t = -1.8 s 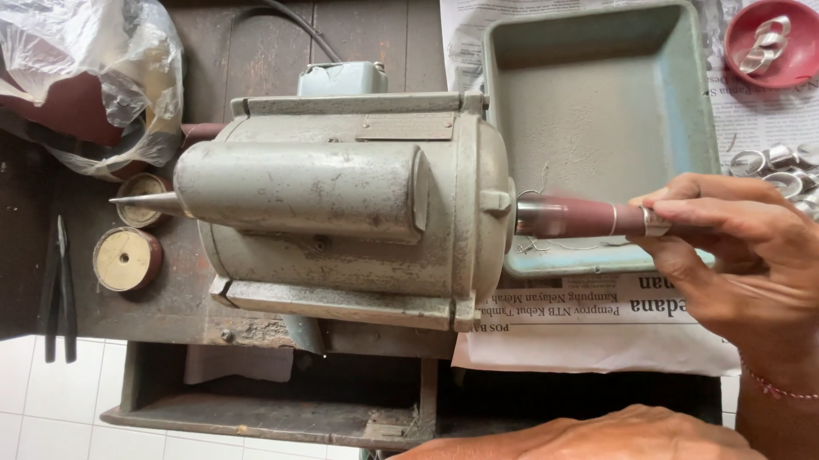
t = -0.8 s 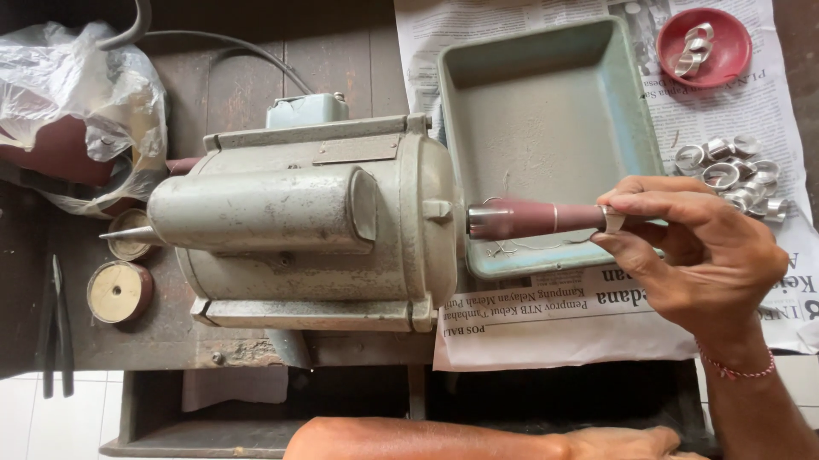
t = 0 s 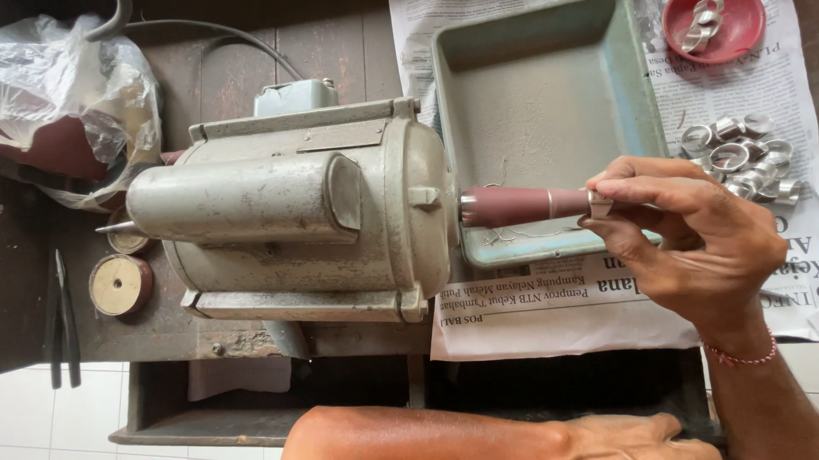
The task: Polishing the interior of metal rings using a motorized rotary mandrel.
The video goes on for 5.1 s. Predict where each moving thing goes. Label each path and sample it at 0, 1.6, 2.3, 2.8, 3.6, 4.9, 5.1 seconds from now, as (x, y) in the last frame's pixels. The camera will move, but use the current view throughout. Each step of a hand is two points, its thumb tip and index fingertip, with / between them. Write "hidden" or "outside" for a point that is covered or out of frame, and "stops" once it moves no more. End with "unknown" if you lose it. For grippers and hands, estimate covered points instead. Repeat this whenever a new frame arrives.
silver ring: (599, 204) (620, 211) (602, 208) (601, 207) (602, 207) (717, 248) (715, 248)
blue-green plastic tray: (548, 128) (548, 128) (548, 128) (543, 156) (542, 167) stops
left hand: (629, 393)/(656, 402) (624, 440)/(613, 438) (666, 355)/(644, 335) (554, 293)/(548, 262) (660, 379)/(649, 391) (651, 374)/(637, 376) (652, 376)/(640, 376)
right hand: (588, 207)/(614, 188) (605, 214)/(627, 180) (591, 220)/(613, 187) (589, 222)/(614, 188) (590, 205)/(615, 196) (702, 264)/(745, 248) (701, 247)/(712, 254)

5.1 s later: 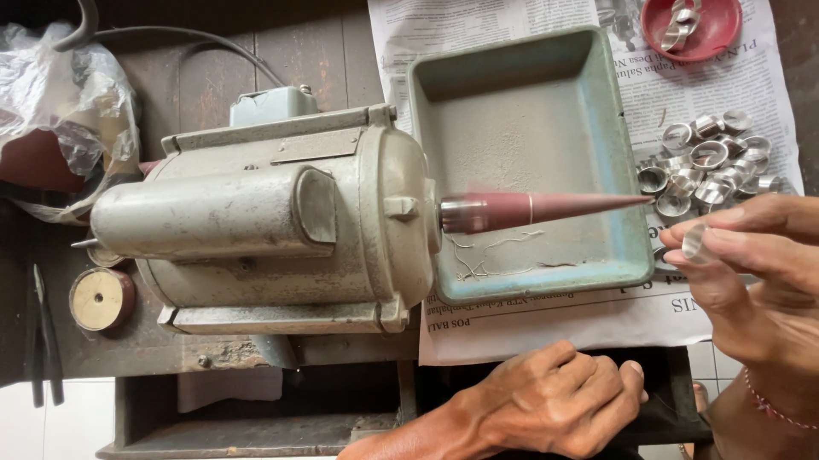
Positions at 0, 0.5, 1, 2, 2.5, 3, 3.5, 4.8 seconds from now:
silver ring: (696, 243) (678, 241) (663, 219) (606, 204) (597, 208) (593, 208) (587, 206) (547, 207)
left hand: (637, 371)/(626, 371) (636, 374)/(626, 369) (634, 372)/(624, 371) (631, 393)/(615, 374) (617, 381)/(616, 373) (610, 383)/(614, 377) (616, 388)/(610, 386) (614, 428)/(616, 413)
right hand: (683, 242)/(694, 248) (673, 232)/(671, 241) (647, 218)/(654, 204) (592, 205)/(613, 188) (585, 217)/(609, 187) (583, 225)/(603, 186) (577, 218)/(591, 188) (532, 223)/(553, 190)

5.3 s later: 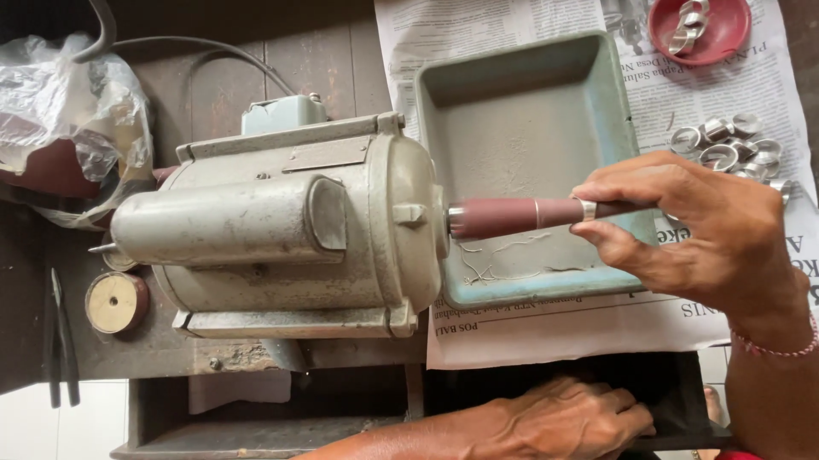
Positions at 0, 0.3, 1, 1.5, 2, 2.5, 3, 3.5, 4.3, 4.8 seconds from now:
left hand: (636, 435)/(637, 418) (629, 446)/(630, 425) (630, 436)/(630, 424) (626, 432)/(627, 423) (625, 444)/(620, 429) stops
right hand: (575, 225)/(598, 196) (579, 225)/(605, 192) (576, 218)/(600, 198) (577, 219)/(598, 197) (573, 223)/(591, 191) (576, 231)/(583, 185) (582, 230)/(594, 188) (578, 222)/(596, 194) (580, 220)/(599, 194) (577, 229)/(591, 190)

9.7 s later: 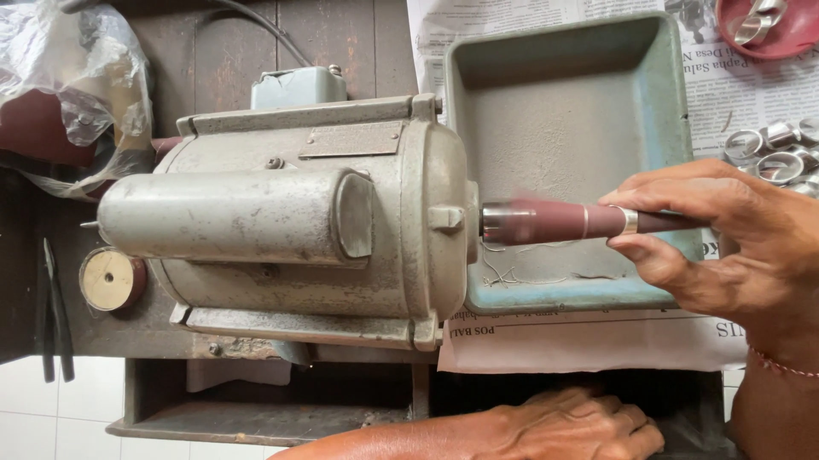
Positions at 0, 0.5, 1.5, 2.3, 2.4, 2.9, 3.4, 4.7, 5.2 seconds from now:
silver ring: (628, 221) (627, 221) (625, 224) (623, 252) (623, 252) (623, 252) (594, 296) (748, 249) (746, 223)
left hand: outside/(632, 442) outside/(632, 444) (631, 448)/(629, 437) outside/(636, 442) outside/(636, 442) (635, 449)/(631, 435) (640, 451)/(636, 433) (652, 448)/(630, 431) (653, 458)/(635, 436)
right hand: (617, 240)/(637, 194) (620, 241)/(635, 190) (623, 229)/(650, 221) (730, 231)/(709, 166) (693, 260)/(704, 164) (623, 296)/(584, 270) (621, 319)/(604, 301) (727, 267)/(785, 243) (716, 235)/(781, 212)

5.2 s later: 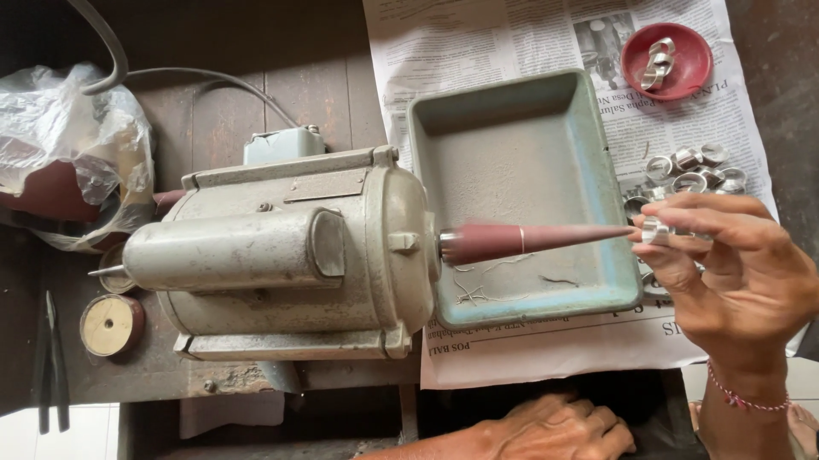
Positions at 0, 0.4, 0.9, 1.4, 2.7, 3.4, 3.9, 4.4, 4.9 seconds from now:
silver ring: (654, 230) (598, 237) (589, 235) (591, 239) (674, 219) (763, 264) (759, 229) (746, 244) (717, 237)
left hand: (626, 457)/(611, 440) (617, 446)/(607, 440) (615, 442)/(607, 440) (616, 446)/(607, 441) (619, 445)/(606, 441) (633, 452)/(609, 442) (633, 453)/(609, 443) (628, 451)/(606, 442) (623, 450)/(608, 443)
right hand: (634, 242)/(676, 219) (588, 246)/(611, 225) (589, 236)/(602, 217) (590, 240)/(604, 220) (659, 227)/(667, 198) (818, 267)/(749, 243) (816, 234)/(760, 215) (795, 250)/(738, 210) (739, 251)/(732, 207)

